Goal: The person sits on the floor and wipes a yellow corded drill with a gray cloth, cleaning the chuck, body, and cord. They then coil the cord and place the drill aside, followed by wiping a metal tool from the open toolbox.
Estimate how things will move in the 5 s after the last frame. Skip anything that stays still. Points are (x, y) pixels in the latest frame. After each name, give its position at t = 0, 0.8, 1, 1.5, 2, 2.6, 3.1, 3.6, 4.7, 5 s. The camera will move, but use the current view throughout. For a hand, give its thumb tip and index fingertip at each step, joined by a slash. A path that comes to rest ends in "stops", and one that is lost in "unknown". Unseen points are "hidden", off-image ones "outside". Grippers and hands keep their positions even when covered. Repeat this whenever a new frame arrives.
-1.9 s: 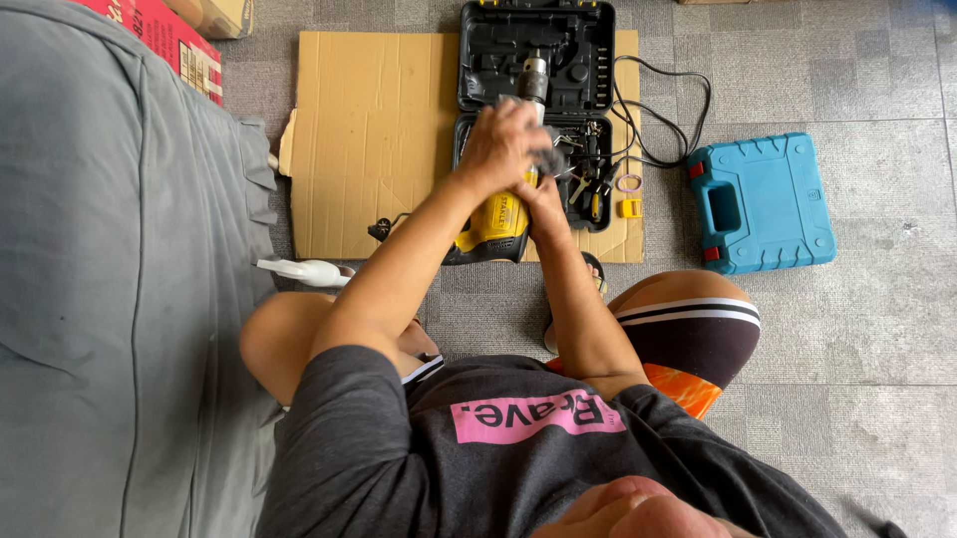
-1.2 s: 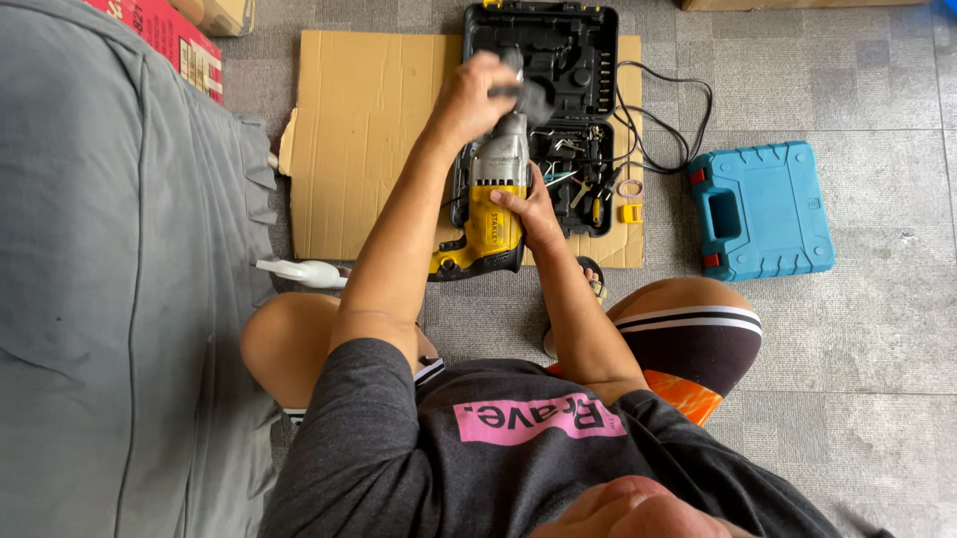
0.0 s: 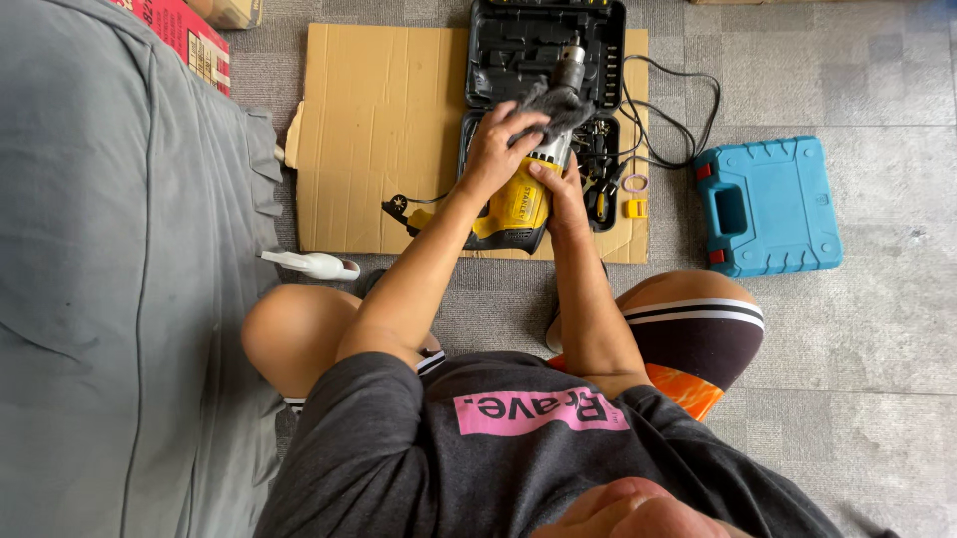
yellow corded drill: (531, 179) (525, 174) (516, 183) (536, 183) (553, 176) (530, 176) (532, 178) (535, 180) (546, 165) (545, 164)
gray cloth: (550, 109) (495, 121) (516, 94) (561, 114) (565, 119) (542, 80) (534, 89) (528, 115) (474, 132) (500, 165)
left hand: (541, 137)/(543, 120) (499, 137)/(496, 136) (521, 99)/(518, 88) (558, 140)/(564, 114) (565, 148)/(572, 115) (536, 91)/(533, 99) (524, 109)/(516, 97) (527, 145)/(518, 128) (491, 141)/(493, 146) (493, 176)/(490, 163)
right hand: (535, 166)/(547, 141) (534, 165)/(540, 138) (520, 174)/(531, 141) (577, 152)/(543, 140) (594, 151)/(560, 135) (547, 162)/(545, 143) (545, 162)/(550, 142) (552, 161)/(551, 144) (570, 152)/(574, 133) (571, 149)/(571, 130)

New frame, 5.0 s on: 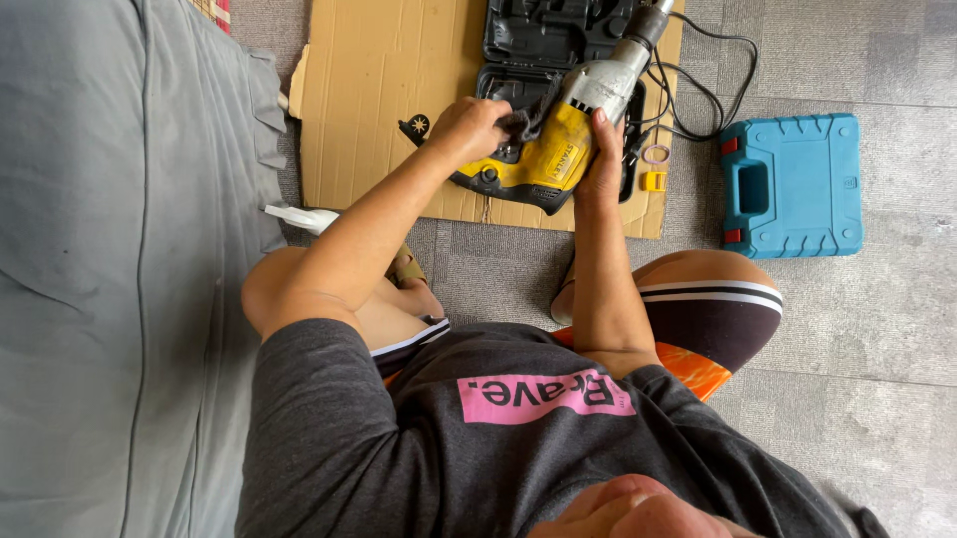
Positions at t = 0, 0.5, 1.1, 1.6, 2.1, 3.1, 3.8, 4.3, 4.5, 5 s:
yellow corded drill: (570, 129) (577, 132) (579, 127) (592, 129) (592, 120) (589, 126) (581, 136) (560, 143) (550, 148) (538, 154)
gray cloth: (517, 124) (536, 124) (514, 59) (542, 108) (535, 137) (563, 115) (588, 66) (591, 29) (525, 78) (536, 62)
left hand: (509, 136)/(507, 121) (509, 129)/(518, 115) (507, 81)/(489, 87) (520, 118)/(523, 102) (499, 116)/(507, 113) (530, 115)/(524, 95) (568, 102)/(558, 101) (569, 63)/(565, 58) (515, 68)/(511, 47) (541, 68)/(544, 62)
right hand: (601, 114)/(601, 90) (608, 115)/(604, 98) (613, 128)/(619, 95) (624, 129)/(627, 92) (631, 128)/(632, 99) (628, 118)/(611, 97) (606, 120)/(616, 98) (571, 128)/(591, 98) (566, 128)/(588, 100) (554, 134)/(576, 98)

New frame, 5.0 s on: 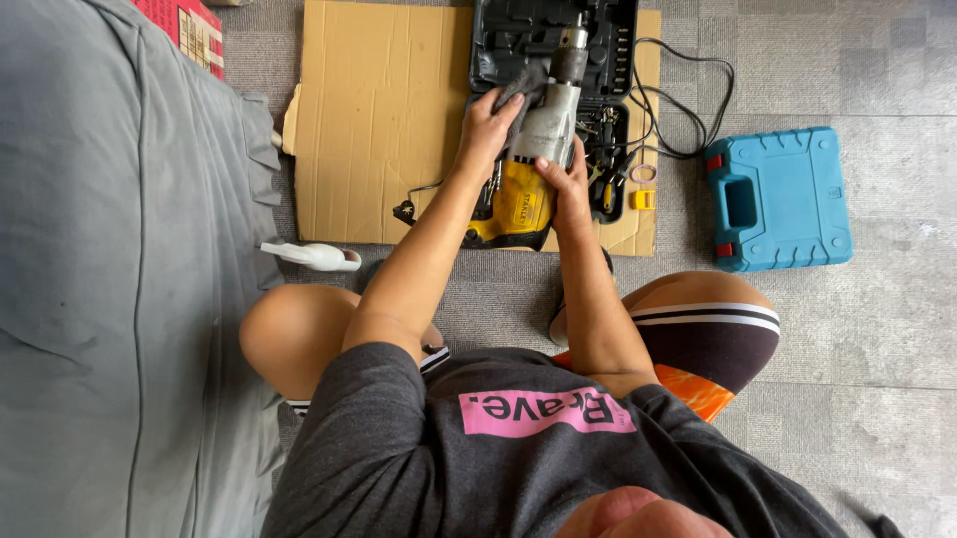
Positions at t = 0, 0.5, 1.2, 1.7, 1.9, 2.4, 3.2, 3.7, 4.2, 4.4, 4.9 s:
yellow corded drill: (529, 176) (529, 173) (550, 168) (570, 170) (574, 167) (573, 152) (571, 157) (569, 148) (446, 103) (385, 110) (298, 119)
gray cloth: (522, 90) (512, 92) (535, 86) (562, 116) (571, 111) (515, 235) hidden hidden (553, 176) stops
black power cord: (680, 102) (680, 102) (680, 102) (680, 102) (680, 102) (680, 102) (680, 102) (680, 102) (680, 102) (437, 255) (419, 229)
left hand: (527, 95)/(530, 89) (506, 112)/(507, 113) (546, 142)/(532, 106) (569, 163)/(562, 127) (575, 158)/(584, 120) (503, 250)/(506, 242) (552, 166)/(544, 120) (505, 179)/(519, 154) (419, 157)/(407, 137) (383, 168)/(374, 157) (329, 171)/(326, 169)
right hand: (542, 157)/(563, 122) (545, 158)/(561, 124) (567, 145)/(571, 118) (587, 144)/(593, 124) (593, 148)/(597, 124) (603, 138)/(616, 125) (599, 139)/(607, 133) (609, 126)/(579, 120) (463, 178)/(464, 165) (419, 254)/(423, 233) (416, 222)/(428, 227)

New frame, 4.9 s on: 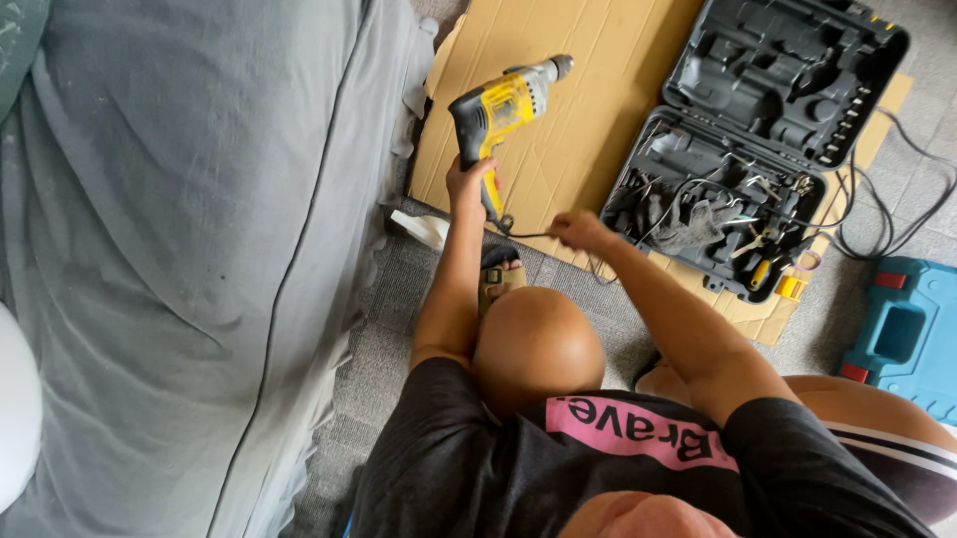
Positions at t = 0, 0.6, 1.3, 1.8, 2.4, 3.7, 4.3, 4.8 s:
yellow corded drill: (504, 105) (438, 122) (508, 152) stops
black power cord: (541, 235) (542, 190) (541, 191) (583, 179) (580, 175) (566, 194) (557, 175) (570, 187)
left hand: (493, 159)/(486, 153) (455, 166)/(457, 162) (545, 208)/(560, 168) (564, 172)/(561, 175) (568, 175)/(567, 182) (557, 191)/(556, 194) (571, 171)/(567, 168) (572, 175)/(573, 172)
right hand: (549, 232)/(556, 238) (545, 187)/(552, 179) (544, 203)/(544, 194) (645, 226)/(641, 221) (680, 164)/(680, 147) (640, 208)/(650, 181) (596, 197)/(590, 195) (627, 194)/(647, 169)

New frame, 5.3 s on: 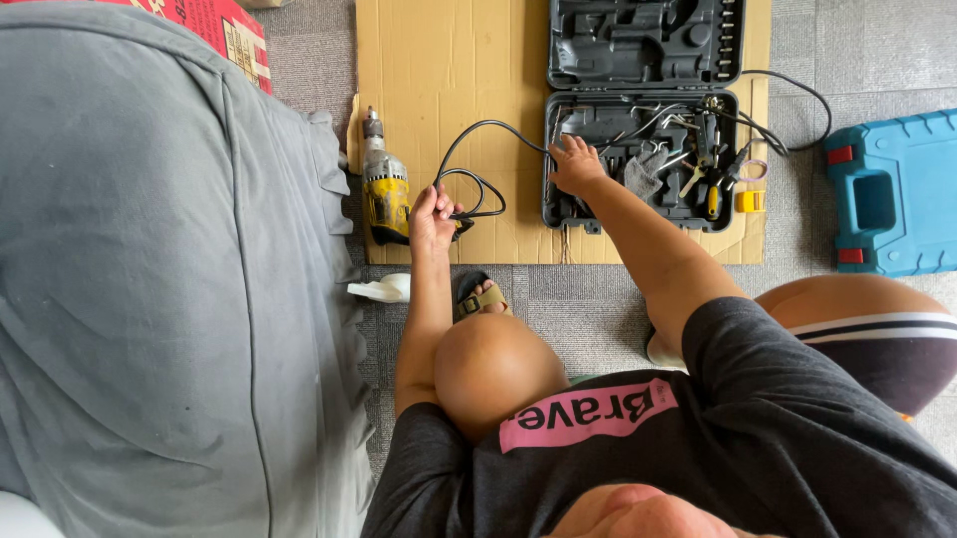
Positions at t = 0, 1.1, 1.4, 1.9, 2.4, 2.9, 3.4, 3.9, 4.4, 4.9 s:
black power cord: (470, 185) (479, 178) (477, 190) (443, 188) (497, 197) (443, 194) (480, 187) (456, 196) (455, 209) (445, 197)
left hand: (429, 188)/(438, 191) (477, 183)/(474, 183) (465, 190)/(463, 183) (408, 190)/(417, 199) (493, 201)/(497, 206) (418, 191)/(423, 203) (487, 187)/(485, 185) (445, 198)/(445, 200) (433, 211)/(436, 212) (420, 200)/(426, 203)
right hand: (549, 177)/(549, 143) (502, 202)/(492, 198) (503, 183)/(500, 168) (555, 144)/(559, 137) (499, 210)/(499, 201) (571, 186)/(569, 172) (523, 210)/(519, 204) (537, 186)/(536, 177) (539, 175)/(542, 162) (490, 136)/(493, 106)

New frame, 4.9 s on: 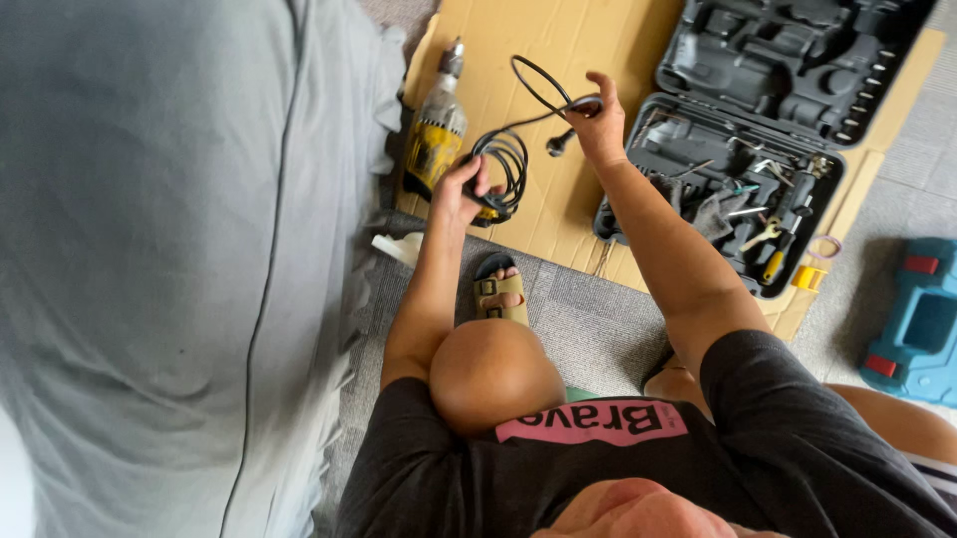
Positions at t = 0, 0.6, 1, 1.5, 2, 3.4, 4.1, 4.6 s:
gray cloth: (709, 214) (709, 214) (709, 214) (709, 214) (709, 214) (709, 214) (709, 214) (726, 228)
black power cord: (501, 164) (463, 168) (480, 135) (481, 142) (495, 138) (493, 131) (492, 145) (492, 145)
left hand: (475, 160)/(481, 165) (398, 154)/(375, 151) (463, 155)/(431, 134) (497, 180)/(482, 150) (510, 190)/(472, 154) (507, 200)/(478, 160) (560, 212)/(570, 184) (661, 213)/(673, 187)
right hand: (571, 115)/(587, 84) (482, 238)/(474, 171) (497, 192)/(485, 144) (514, 177)/(497, 140) (536, 135)/(564, 123) (510, 131)/(542, 95) (597, 187)/(604, 164) (759, 169)/(774, 151)

